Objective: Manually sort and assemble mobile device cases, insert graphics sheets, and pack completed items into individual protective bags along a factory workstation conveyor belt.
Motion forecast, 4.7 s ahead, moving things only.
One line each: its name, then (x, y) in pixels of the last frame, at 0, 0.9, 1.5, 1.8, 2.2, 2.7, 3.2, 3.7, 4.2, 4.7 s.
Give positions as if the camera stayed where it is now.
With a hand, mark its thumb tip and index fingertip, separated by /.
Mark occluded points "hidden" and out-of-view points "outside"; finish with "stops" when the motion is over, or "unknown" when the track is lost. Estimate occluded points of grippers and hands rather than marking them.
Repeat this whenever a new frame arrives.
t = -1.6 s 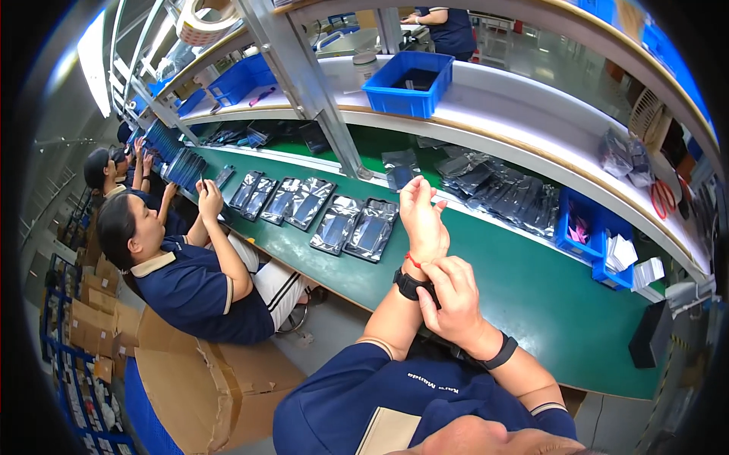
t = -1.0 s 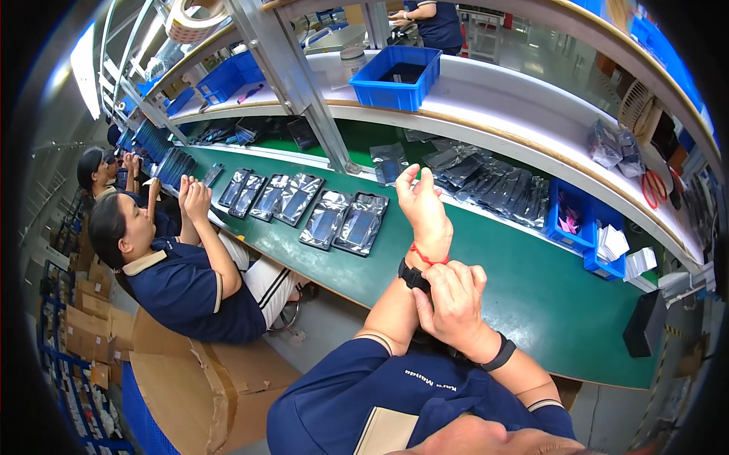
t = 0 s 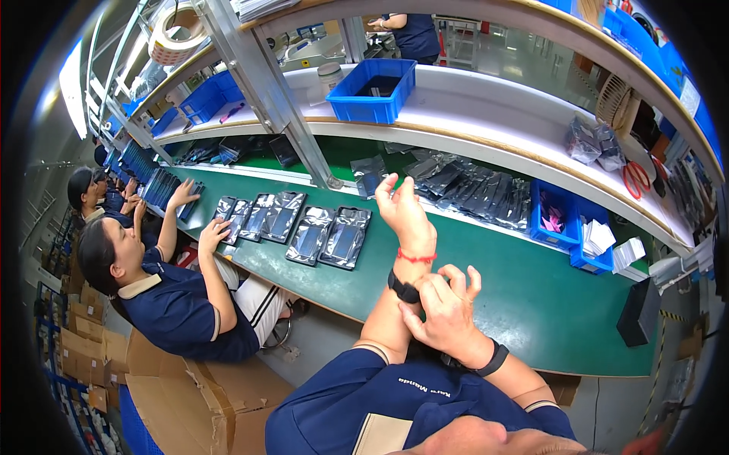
left hand: (408, 179)/(395, 174) (421, 174)/(410, 167) (411, 174)/(406, 166) (424, 177)/(416, 168) (480, 200)/(478, 194) (523, 248)/(523, 242) (630, 317)/(617, 310) (624, 311)/(623, 309) (532, 311)/(531, 294) (465, 276)/(462, 273)
right hand: (408, 308)/(418, 281) (417, 312)/(423, 289) (414, 307)/(425, 288) (420, 307)/(430, 289) (447, 297)/(458, 292) (575, 295)/(587, 289) (642, 302)/(651, 305) (641, 304)/(650, 304) (561, 290)/(567, 289) (500, 273)/(502, 279)

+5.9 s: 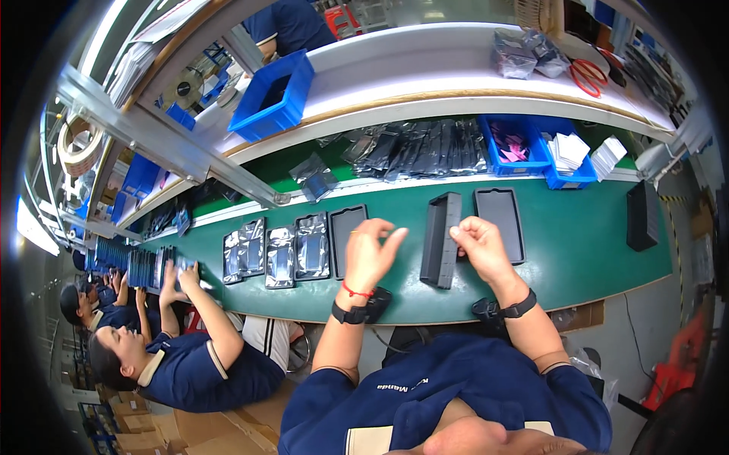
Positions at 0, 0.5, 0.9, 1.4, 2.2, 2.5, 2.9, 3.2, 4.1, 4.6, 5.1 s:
black plastic tray: hidden hidden (432, 232) (388, 229) (358, 251) stops
black plastic tray: (440, 240) (446, 241) (461, 240) (440, 229) (403, 247) stops
black plastic tray: hidden hidden hidden (464, 249) (464, 249) (450, 234) (430, 241) stops
black plastic tray: hidden hidden hidden hidden hidden hidden hidden (481, 233) (480, 244) (480, 244) (457, 232)
black plastic tray: hidden hidden hidden hidden hidden hidden hidden hidden (524, 259) (524, 259) (512, 248)
black plastic tray: hidden hidden hidden hidden hidden hidden hidden hidden (579, 252) (568, 245) (554, 232)
black plastic tray: (500, 224) (500, 224) (500, 224) (500, 224) (499, 227) (520, 229) (521, 237) (560, 237) (591, 256) (601, 260) (585, 234)
left hand: (405, 236)/(393, 237) (454, 238)/(443, 252) (435, 226)/(428, 245) (402, 228)/(394, 247) (433, 264)/(424, 247) (459, 270)/(453, 264) (513, 236)/(505, 240) (506, 227)/(495, 233) (582, 244)/(569, 254) (571, 285)/(571, 259) (504, 293)/(503, 255)
right hand: (450, 231)/(454, 238) (454, 231)/(456, 240) (474, 222)/(481, 228) (447, 216)/(445, 225) (514, 223)/(526, 218) (529, 226)/(536, 222) (516, 241)/(519, 244) (559, 234)/(557, 239) (597, 250)/(591, 257) (611, 263)/(616, 258) (560, 281)/(570, 236)

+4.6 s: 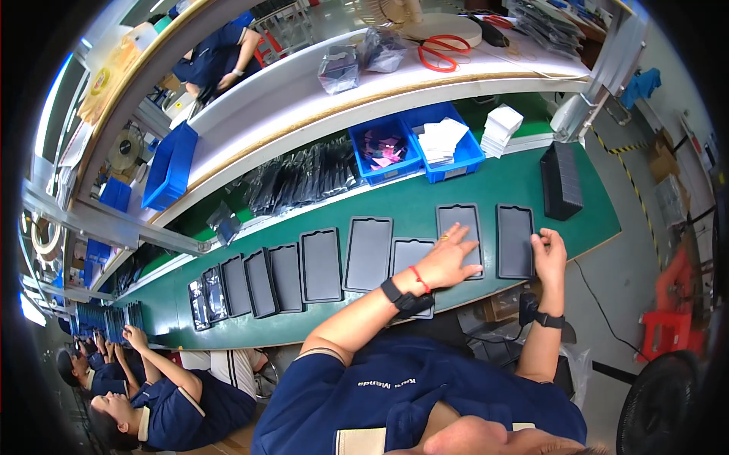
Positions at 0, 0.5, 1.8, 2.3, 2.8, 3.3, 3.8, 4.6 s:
black plastic tray: (261, 283) (261, 283) (251, 284) (247, 289) stops
black plastic tray: (368, 255) (348, 248) (354, 244) stops
black plastic tray: (411, 264) (397, 253) (396, 242) stops
black plastic tray: (459, 237) (444, 225) stops
black plastic tray: (515, 241) (476, 222) hidden hidden (485, 225) stops
bunch of pink graphic sheets: hidden hidden hidden hidden hidden (257, 287) (234, 320) (243, 317)
left hand: (477, 276)/(475, 249) (402, 297)/(395, 260) (295, 310)/(265, 289) (291, 302)/(273, 283) (315, 266)/(318, 248) (259, 285)/(263, 270) (236, 318)/(234, 309) (251, 314)/(247, 307)
right hand: (531, 241)/(537, 233) (462, 274)/(464, 226) (400, 146)/(397, 136) (385, 155)/(398, 138) (362, 191)/(359, 183) (257, 282)/(256, 260) (233, 305)/(233, 301) (242, 306)/(240, 297)

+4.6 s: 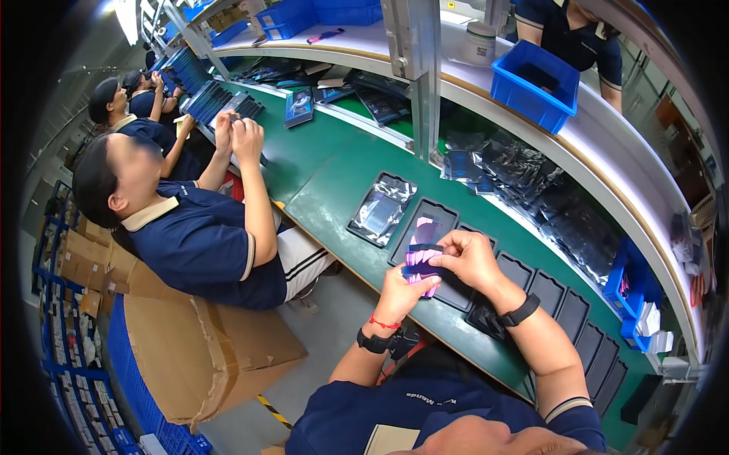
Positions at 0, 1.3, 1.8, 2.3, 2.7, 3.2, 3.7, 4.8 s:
bunch of pink graphic sheets: (421, 271) (498, 293) (538, 313) (561, 325) (586, 356) (598, 363) (618, 284) (626, 280)
pink graphic sheet: hidden (523, 307) (531, 310) (538, 313) stops
pink graphic sheet: hidden hidden (556, 322) (565, 334) stops
left hand: (436, 279)/(436, 267) (496, 301)/(499, 285) (532, 317)/(537, 306) (551, 334)/(556, 325) (571, 355)/(578, 346) (583, 367)/(589, 357) (613, 267)/(610, 262) (642, 323)/(649, 304)
right hand: (434, 262)/(439, 251) (527, 303)/(538, 287) (556, 320)/(561, 319) (578, 347)/(580, 348) (589, 362)/(588, 364) (595, 370)/(594, 371) (624, 374)/(631, 377) (647, 324)/(656, 318)

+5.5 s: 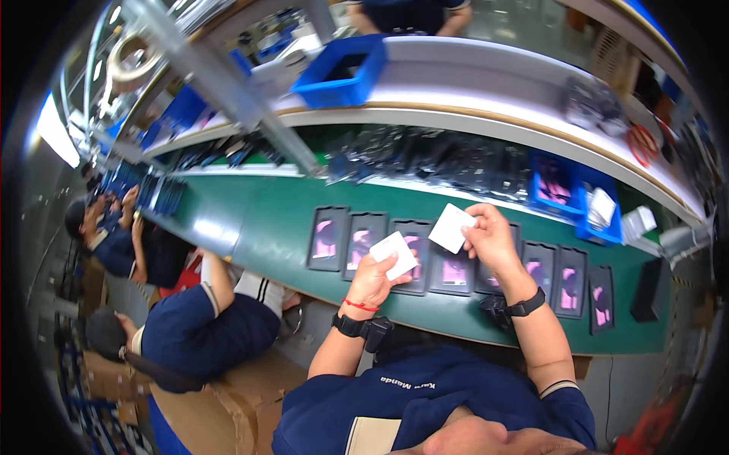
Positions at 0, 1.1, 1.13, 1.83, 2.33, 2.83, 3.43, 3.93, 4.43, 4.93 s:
white paper card: (452, 227) (323, 248) stops
white paper card: (393, 255) (339, 268) (336, 269) (397, 259) (389, 265) (403, 270) stops
white paper card: hidden hidden hidden (409, 254) (459, 261) (453, 268) stops
bunch of white paper cards: hidden hidden hidden hidden hidden (603, 204) (604, 206) (509, 253) (481, 255) (498, 255)
left hand: (398, 255)/(405, 243) (330, 265)/(346, 260) (329, 266)/(343, 260) (356, 262)/(360, 255) (383, 262)/(382, 263) (398, 264)/(393, 247) (465, 268)/(464, 261) (495, 253)/(506, 246) (481, 261)/(483, 252) (499, 265)/(501, 257)
right hand: (461, 228)/(463, 218) (372, 246)/(376, 245) (373, 245)/(377, 243) (410, 245)/(411, 246) (458, 247)/(465, 249) (584, 202)/(603, 210) (605, 209)/(623, 205) (526, 246)/(524, 251) (493, 261)/(499, 259) (522, 278)/(531, 270)

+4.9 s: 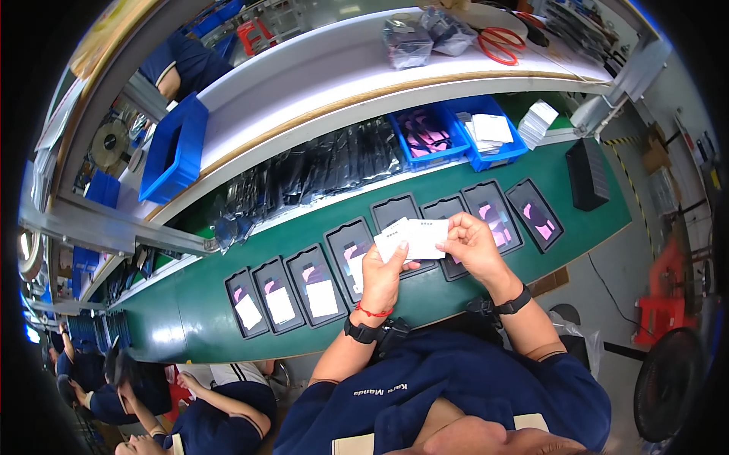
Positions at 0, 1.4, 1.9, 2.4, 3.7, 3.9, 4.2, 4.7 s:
black plastic tray: (534, 214) (534, 214) (534, 214) (534, 214) (521, 220) (522, 224) (515, 231) (515, 231)
pink graphic sheet: (538, 221) (538, 221) (538, 221) (538, 221) (517, 219) (518, 223) (510, 229) (510, 229)
white paper card: (427, 239) (389, 239) (389, 239) (389, 239) (389, 239) (389, 239) (389, 239) hidden
white paper card: hidden (458, 245) (487, 226) stops
white paper card: hidden hidden hidden hidden (528, 226) (527, 231) (519, 239) (519, 239)
bunch of white paper cards: (394, 241) (440, 236) (447, 233) (468, 234) (486, 129) stops
left hand: (407, 246)/(406, 235) (452, 245)/(448, 232) (449, 239)/(447, 228) (464, 239)/(462, 227) (476, 140)/(456, 117) (449, 178)/(445, 159) (339, 175)/(342, 176) (326, 184)/(321, 177)
right hand: (437, 244)/(442, 232) (472, 248)/(474, 233) (490, 230)/(494, 212) (480, 240)/(481, 225) (528, 226)/(542, 208) (527, 229)/(543, 212) (394, 307)/(393, 293) (346, 299)/(336, 275)

